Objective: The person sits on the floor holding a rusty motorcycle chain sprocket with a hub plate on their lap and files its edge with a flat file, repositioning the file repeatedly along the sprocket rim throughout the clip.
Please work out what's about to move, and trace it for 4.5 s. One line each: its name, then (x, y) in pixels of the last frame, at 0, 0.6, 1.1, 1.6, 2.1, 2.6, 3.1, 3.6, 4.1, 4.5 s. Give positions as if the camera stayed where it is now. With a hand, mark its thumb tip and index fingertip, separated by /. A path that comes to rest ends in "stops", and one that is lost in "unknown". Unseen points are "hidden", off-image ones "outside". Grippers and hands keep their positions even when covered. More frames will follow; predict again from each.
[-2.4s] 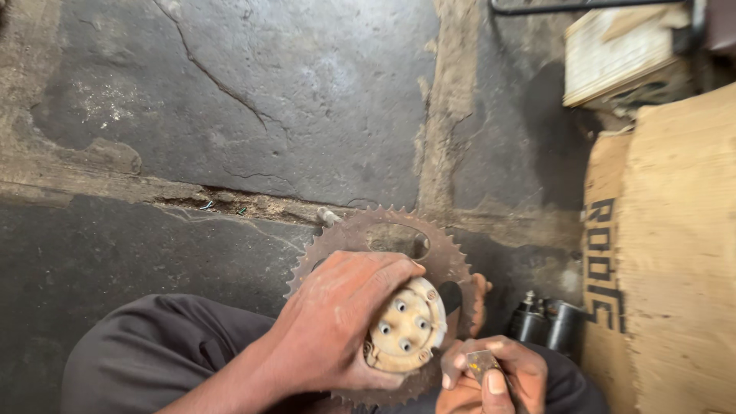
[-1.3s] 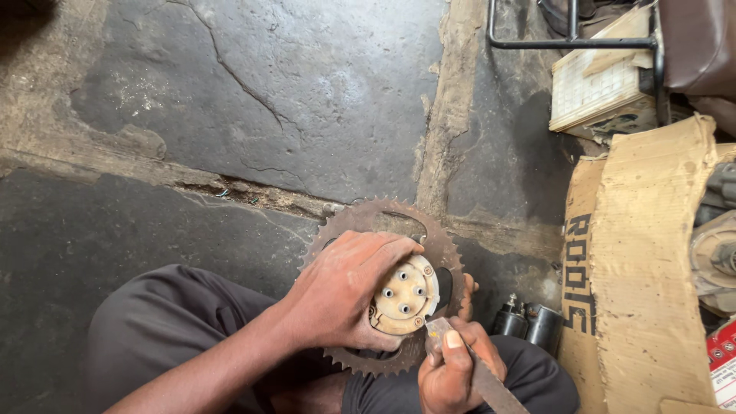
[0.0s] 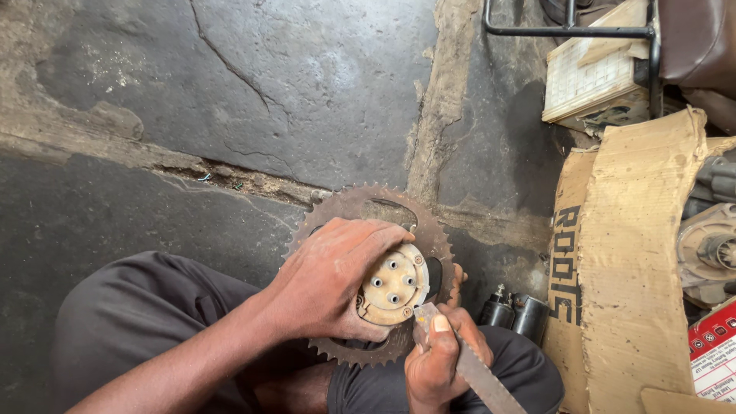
right hand: (446, 323)/(435, 326) (445, 325)/(436, 313) (455, 330)/(441, 337) (452, 325)/(441, 339) (448, 325)/(436, 323) (454, 330)/(442, 343) (451, 328)/(441, 342) (452, 326)/(441, 338) (442, 326)/(432, 324) (438, 328)/(430, 315)

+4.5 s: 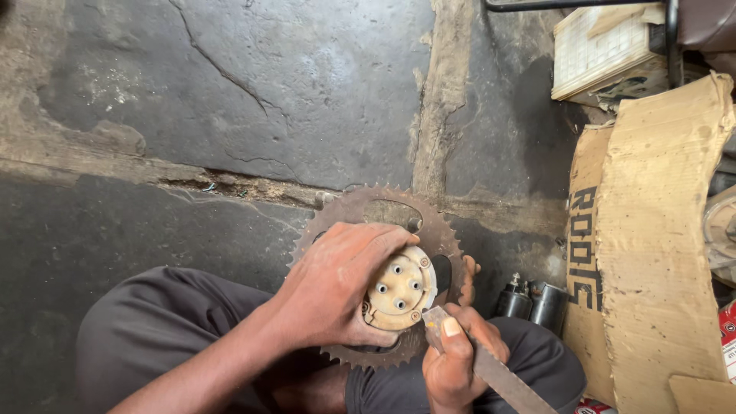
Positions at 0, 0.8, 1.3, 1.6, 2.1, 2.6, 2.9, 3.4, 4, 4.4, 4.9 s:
flat serrated metal blade: (489, 368) (457, 356) (481, 368) (485, 378) (480, 400) (477, 386) (466, 390) (476, 391) (479, 387) (458, 403) (467, 393)
right hand: (453, 325)/(445, 312) (460, 342)/(445, 351) (443, 327)/(432, 318) (444, 315)/(430, 313) (428, 327)/(430, 318) (438, 312)/(415, 323) (434, 328)/(421, 321) (441, 323)/(426, 318) (454, 324)/(441, 318) (436, 332)/(444, 315) (431, 322)/(444, 317)

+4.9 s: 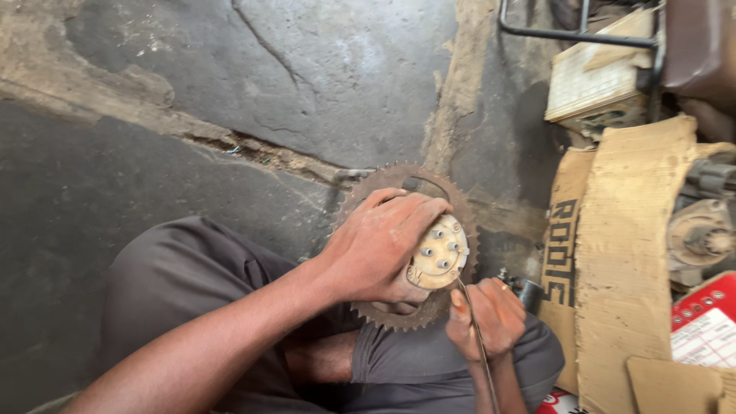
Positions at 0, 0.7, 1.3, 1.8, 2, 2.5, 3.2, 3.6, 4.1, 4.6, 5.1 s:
flat serrated metal blade: (481, 347) (526, 353) (554, 382) (497, 364) (489, 359) (475, 357) (498, 350) (495, 348) (481, 345) (478, 348) (474, 348)
right hand: (452, 287)/(462, 284) (456, 288)/(473, 283) (523, 300)/(499, 301) (471, 288)/(444, 297) (466, 289)/(440, 303) (460, 294)/(436, 292) (468, 294)/(450, 308) (465, 294)/(454, 319) (466, 294)/(445, 311) (465, 294)/(442, 308) (458, 295)/(438, 310)

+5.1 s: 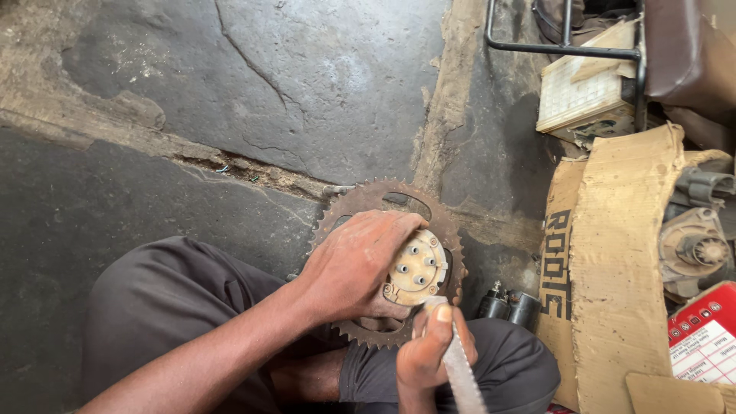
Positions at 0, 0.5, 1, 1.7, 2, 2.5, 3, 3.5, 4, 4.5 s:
flat serrated metal blade: (459, 366) (460, 364) (465, 358) (453, 350) (458, 354) (458, 355) (456, 356) (458, 355) (464, 356) (459, 352)
right hand: (441, 311)/(423, 326) (446, 309)/(427, 327) (449, 317)/(465, 319) (438, 319)/(434, 318) (447, 315)/(427, 331) (448, 312)/(427, 332) (455, 318)/(444, 327) (448, 308)/(429, 329) (449, 304)/(435, 325) (435, 310)/(451, 322)

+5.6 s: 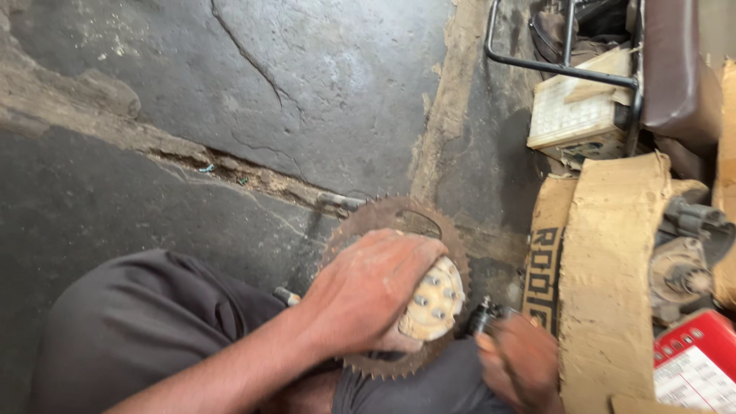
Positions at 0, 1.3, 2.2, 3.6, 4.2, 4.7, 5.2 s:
flat serrated metal blade: (508, 374) (470, 387) (488, 389) (477, 388) (474, 388) (465, 382) (472, 387)
left hand: (414, 344)/(440, 248) (420, 303)/(429, 240) (417, 301)/(424, 238) (417, 302)/(425, 238) (416, 299)/(423, 238) (426, 309)/(424, 239) (423, 309)/(423, 239)
right hand: (483, 333)/(492, 345) (467, 338)/(442, 330) (476, 336)/(454, 341) (469, 335)/(443, 356) (463, 330)/(437, 353) stops

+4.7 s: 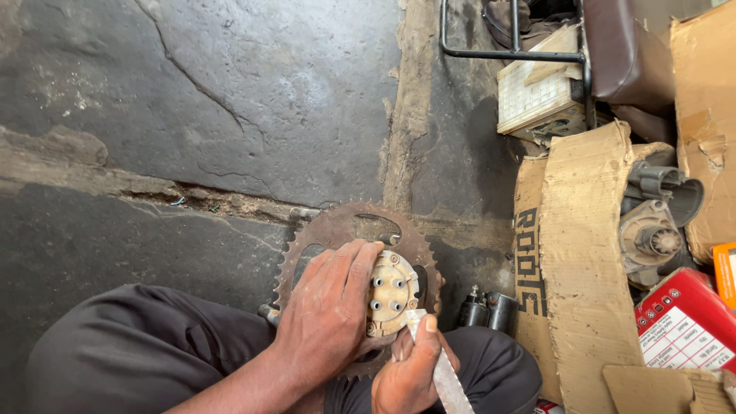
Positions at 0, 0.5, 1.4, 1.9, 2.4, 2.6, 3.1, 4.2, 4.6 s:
flat serrated metal blade: (445, 373) (452, 377) (457, 351) (451, 361) (468, 366) (464, 365) (439, 368) (448, 370) (400, 315)
left hand: (389, 307)/(374, 240) (386, 308)/(373, 241) (397, 327)/(376, 241) (395, 329)/(378, 239) (395, 331)/(381, 239) (391, 338)/(387, 241) (398, 335)/(388, 242) (392, 337)/(390, 244) (390, 333)/(396, 238)
right hand: (434, 321)/(410, 342) (432, 321)/(412, 346) (443, 310)/(425, 323) (425, 319)/(410, 322) (439, 327)/(424, 336) (443, 323)/(431, 341) (427, 328)/(418, 331) (430, 325)/(416, 336) (413, 305)/(403, 309)

